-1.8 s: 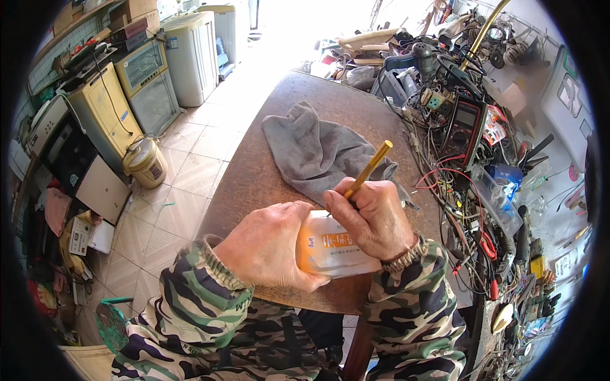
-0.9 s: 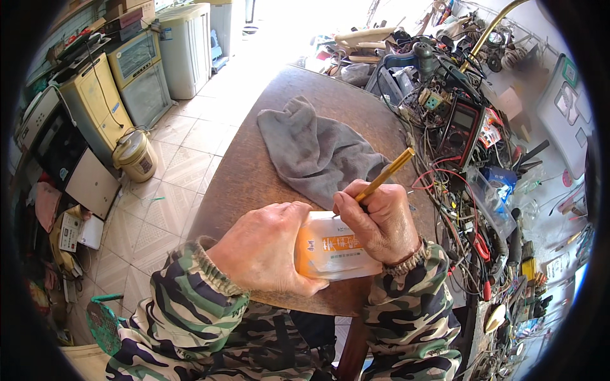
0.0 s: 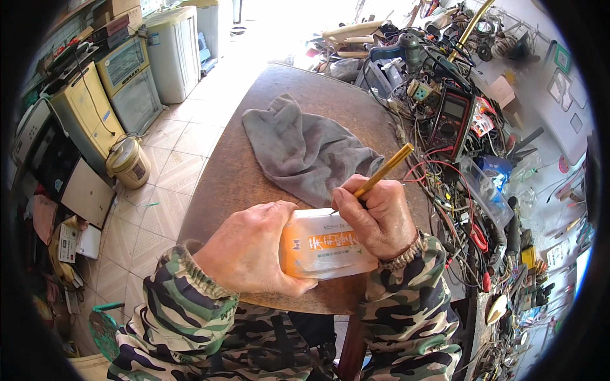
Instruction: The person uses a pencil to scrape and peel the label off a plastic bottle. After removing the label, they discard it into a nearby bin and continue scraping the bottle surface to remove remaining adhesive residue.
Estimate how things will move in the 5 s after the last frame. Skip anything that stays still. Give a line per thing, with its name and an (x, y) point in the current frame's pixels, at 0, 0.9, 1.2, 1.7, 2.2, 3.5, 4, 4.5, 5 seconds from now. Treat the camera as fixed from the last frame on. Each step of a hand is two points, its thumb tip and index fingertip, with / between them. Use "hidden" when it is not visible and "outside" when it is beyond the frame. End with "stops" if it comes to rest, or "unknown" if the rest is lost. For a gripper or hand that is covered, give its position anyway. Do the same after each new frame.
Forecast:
thin gold-handled scraping tool: (376, 177) (386, 179) (409, 179) (389, 186) (379, 185) (392, 183) (394, 186) (401, 184) (415, 189)
right hand: (333, 193)/(339, 207) (344, 193)/(347, 206) (375, 185)/(370, 201) (343, 193)/(343, 207) (334, 197)/(336, 207) (353, 193)/(356, 205) (350, 191)/(356, 205) (358, 188)/(365, 207) (374, 186)/(375, 207)

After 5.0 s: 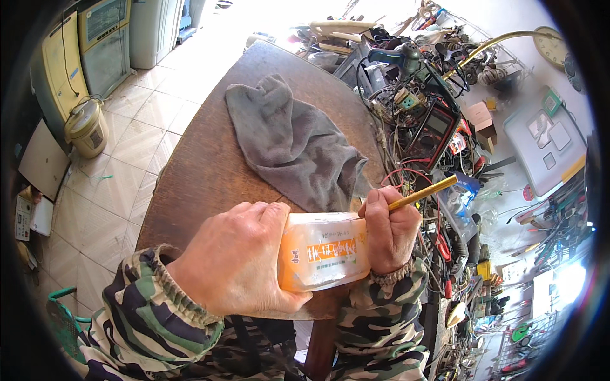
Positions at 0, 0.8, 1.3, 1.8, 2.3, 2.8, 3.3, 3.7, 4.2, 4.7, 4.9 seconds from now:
clear plastic bottle with orange label: (319, 251) (311, 251) (296, 247) (288, 242) (298, 243) (311, 246) (314, 254) stops
thin gold-handled scraping tool: (410, 199) (395, 190) (381, 179) (370, 164) (374, 176) (393, 193) (400, 206) (399, 206) (407, 205) stops
left hand: (299, 287)/(283, 225) (282, 290)/(279, 215) (268, 287)/(272, 209) (259, 279)/(265, 206) (276, 280)/(277, 206) (290, 287)/(278, 210) (290, 296)/(277, 217) stops
right hand: (369, 191)/(364, 212) (371, 188)/(360, 207) (365, 187)/(361, 191) (361, 175)/(354, 183) (352, 185)/(347, 194) (361, 188)/(354, 202) (360, 198)/(358, 209) (360, 197)/(361, 211) (369, 197)/(365, 210) stops

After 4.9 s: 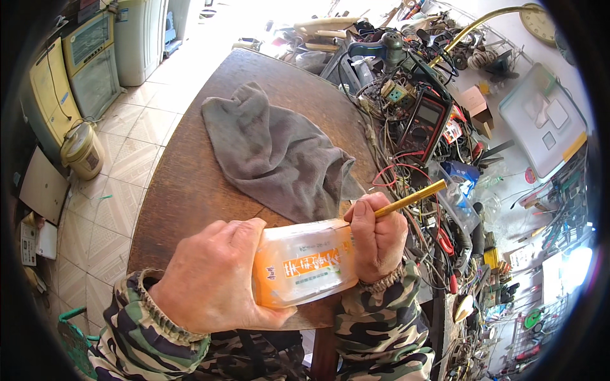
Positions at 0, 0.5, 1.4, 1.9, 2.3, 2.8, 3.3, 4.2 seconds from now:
right hand: (354, 204)/(349, 215) (349, 206)/(347, 216) (356, 204)/(353, 214) (429, 191)/(381, 212) (447, 179)/(388, 220) stops

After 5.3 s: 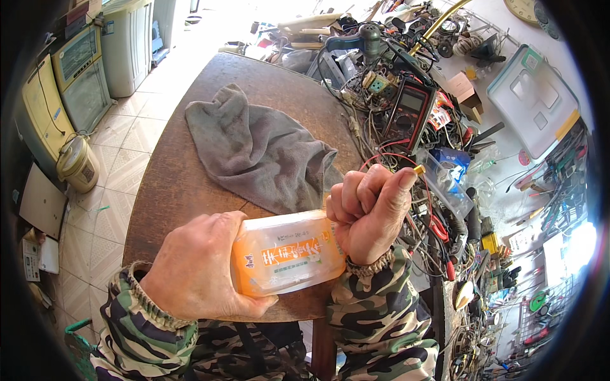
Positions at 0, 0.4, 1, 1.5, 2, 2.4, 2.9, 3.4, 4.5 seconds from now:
left hand: (259, 293)/(242, 227) (259, 294)/(241, 227) (258, 296)/(241, 225) (259, 297)/(243, 225) (259, 297)/(242, 226) (259, 298)/(243, 227) (259, 298)/(241, 230) (261, 295)/(240, 229) (274, 307)/(253, 217)
right hand: (422, 173)/(368, 207) (423, 169)/(371, 207) (417, 172)/(367, 201) (411, 175)/(367, 209) (412, 171)/(370, 206) (413, 171)/(374, 208) (410, 178)/(368, 208) (410, 180)/(372, 213) (403, 180)/(356, 191)

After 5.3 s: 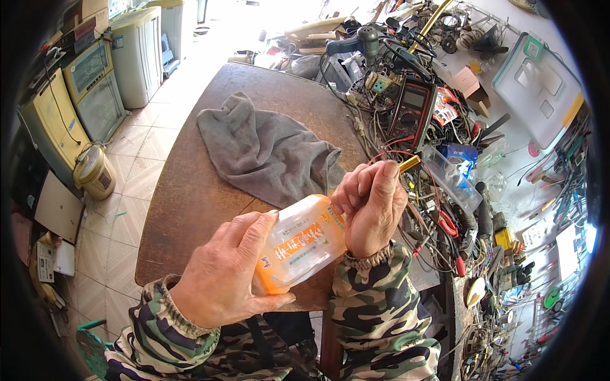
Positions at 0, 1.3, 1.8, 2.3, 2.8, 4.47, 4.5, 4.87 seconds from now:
clear plastic bottle with orange label: (298, 245) (300, 246) (303, 246) (302, 246) (304, 247) (313, 246) stops
thin gold-handled scraping tool: (381, 181) (386, 184) (391, 186) (392, 187) (389, 183) (394, 186) stops
left hand: (285, 296)/(272, 214) (283, 300)/(268, 218) (286, 298)/(276, 216) (286, 300)/(271, 218) (298, 311)/(272, 228) (317, 289)/(305, 201) stops
right hand: (397, 159)/(364, 192) (408, 162)/(376, 196) (415, 163)/(382, 199) (417, 164)/(383, 200) (415, 163)/(375, 189) (415, 162)/(381, 196) stops

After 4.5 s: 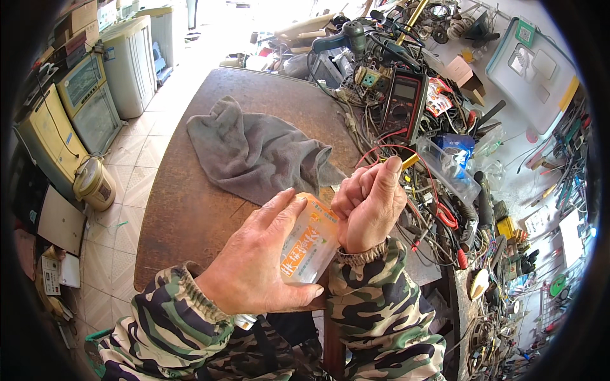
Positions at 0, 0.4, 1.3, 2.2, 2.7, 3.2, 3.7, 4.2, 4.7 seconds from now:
clear plastic bottle with orange label: (305, 246) (306, 246) (299, 268) (303, 270) (299, 267) (289, 266) (293, 266) (291, 267) (293, 273)
thin gold-handled scraping tool: (383, 181) (384, 182) (362, 172) (374, 179) (395, 175) (377, 175) (375, 179) (372, 182) (370, 181)
left hand: (311, 289)/(295, 201) (313, 290)/(296, 201) (291, 316)/(311, 213) (298, 318)/(306, 208) (288, 321)/(294, 205) (268, 320)/(289, 207) (271, 321)/(293, 209) (269, 323)/(293, 209) (289, 306)/(301, 207)
right hand: (403, 155)/(371, 192) (405, 156)/(374, 195) (381, 150)/(349, 183) (391, 155)/(362, 193) (417, 157)/(379, 169) (394, 152)/(362, 150) (404, 155)/(368, 186) (406, 155)/(369, 188) (396, 152)/(367, 185)

